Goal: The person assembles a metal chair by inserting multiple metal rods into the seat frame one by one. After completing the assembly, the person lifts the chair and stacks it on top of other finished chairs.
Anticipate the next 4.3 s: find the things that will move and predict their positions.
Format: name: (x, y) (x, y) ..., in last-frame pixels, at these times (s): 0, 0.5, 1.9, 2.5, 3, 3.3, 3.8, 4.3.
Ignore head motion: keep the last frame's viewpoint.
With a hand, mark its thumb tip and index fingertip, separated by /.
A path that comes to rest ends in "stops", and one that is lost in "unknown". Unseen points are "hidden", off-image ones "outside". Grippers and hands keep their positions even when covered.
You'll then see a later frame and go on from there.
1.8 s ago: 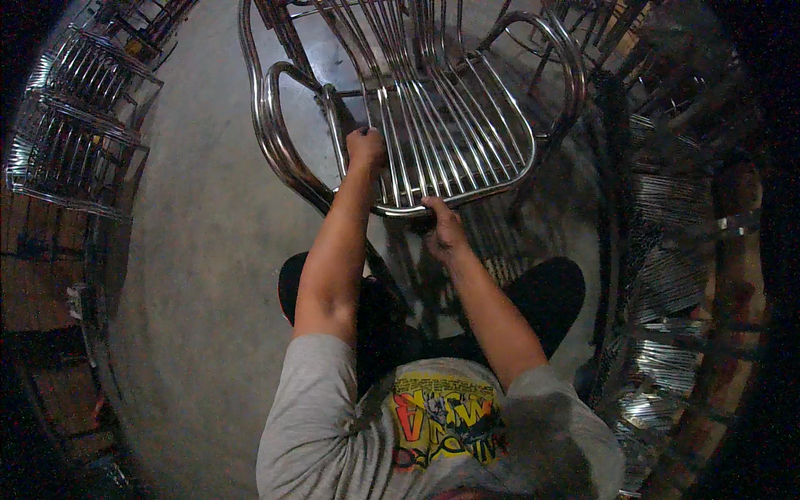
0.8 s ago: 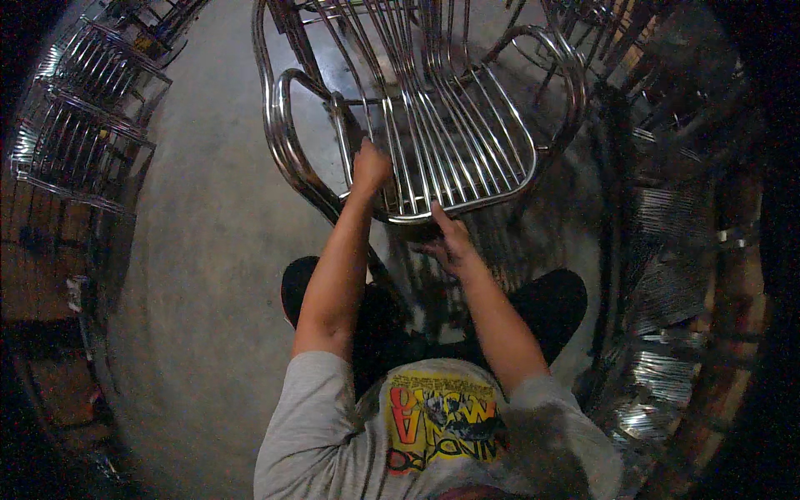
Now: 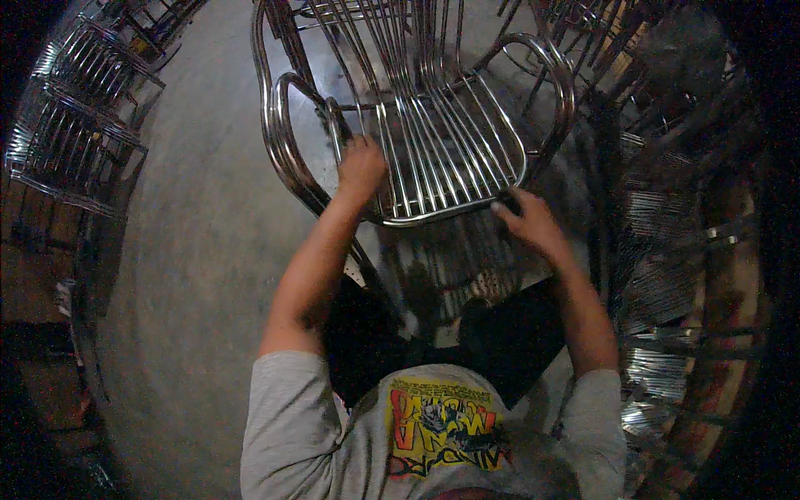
left hand: (375, 158)/(365, 140) (378, 154)/(358, 132) (408, 180)/(384, 151) (409, 184)/(388, 157) (408, 182)/(394, 151) (416, 170)/(404, 145) (415, 168)/(401, 139) (417, 166)/(403, 137)
right hand: (495, 204)/(504, 190) (413, 202)/(416, 168) (441, 189)/(440, 158) (438, 189)/(439, 159) (435, 189)/(436, 159) (422, 158)/(428, 133) (425, 162)/(426, 137) (426, 166)/(425, 134)

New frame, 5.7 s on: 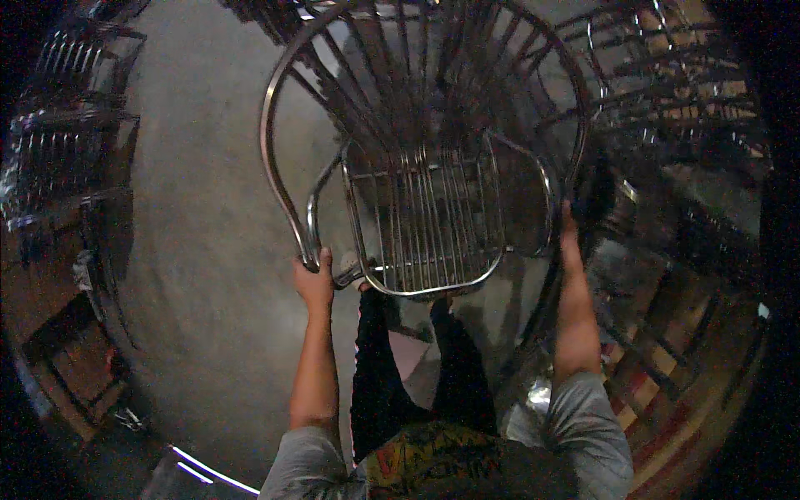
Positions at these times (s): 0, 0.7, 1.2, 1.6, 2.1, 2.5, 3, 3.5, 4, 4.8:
chrome tubular armchair with slatted seat: (421, 165) (193, 242) (68, 183) (59, 80) outside hidden hidden hidden hidden hidden
left hand: (329, 250)/(302, 246) (163, 383)/(164, 385) (80, 333)/(91, 339) (28, 203)/(37, 208) unknown
right hand: (561, 201)/(567, 198) (449, 253)/(443, 260) (127, 52)/(141, 68) outside outside unknown

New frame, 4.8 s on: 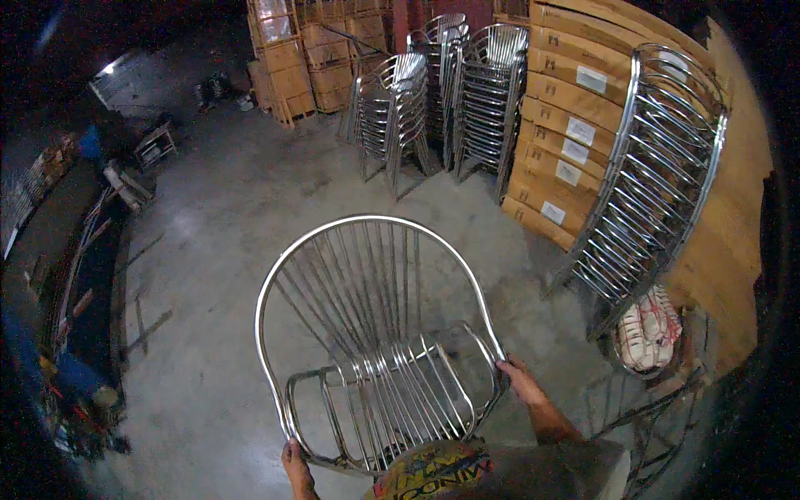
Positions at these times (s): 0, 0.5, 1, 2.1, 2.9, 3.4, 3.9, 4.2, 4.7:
chrome tubular armchair with slatted seat: (381, 357) (336, 225) (307, 109) (361, 37) (386, 59) (387, 66) stops
left hand: (292, 439)/(302, 447) (260, 286)/(265, 292) (234, 143)/(230, 145) (324, 17)/(328, 17) (363, 42)/(364, 41) (365, 58)/(365, 57) (368, 57)/(368, 55) stops
right hand: (500, 360)/(497, 361) (421, 229)/(422, 232) (362, 89)/(365, 90) (393, 10)/(396, 9) (430, 41)/(437, 40) (424, 62)/(434, 62) (426, 59)/(433, 59) stops

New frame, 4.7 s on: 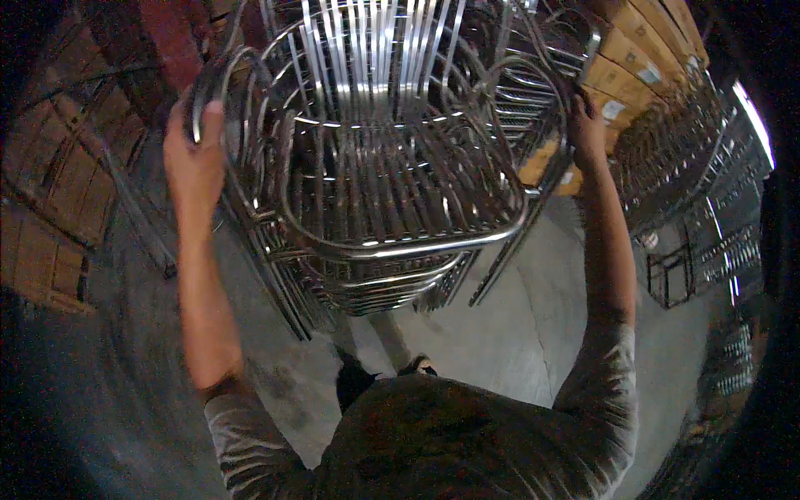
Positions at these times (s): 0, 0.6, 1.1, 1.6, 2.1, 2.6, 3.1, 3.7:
chrome tubular armchair with slatted seat: (381, 131) (253, 129) (318, 109) (417, 130) (435, 138) (448, 150) (471, 151) (264, 97)
left hand: (217, 101)/(195, 88) (245, 94)/(236, 69) (245, 166)/(250, 164) unknown
right hand: (575, 97)/(574, 90) (223, 175)/(247, 77) (293, 172)/(368, 120) (364, 167)/(429, 148) (355, 179)/(412, 166) (329, 218)/(379, 212) (329, 285)/(372, 286) (221, 153)/(248, 106)

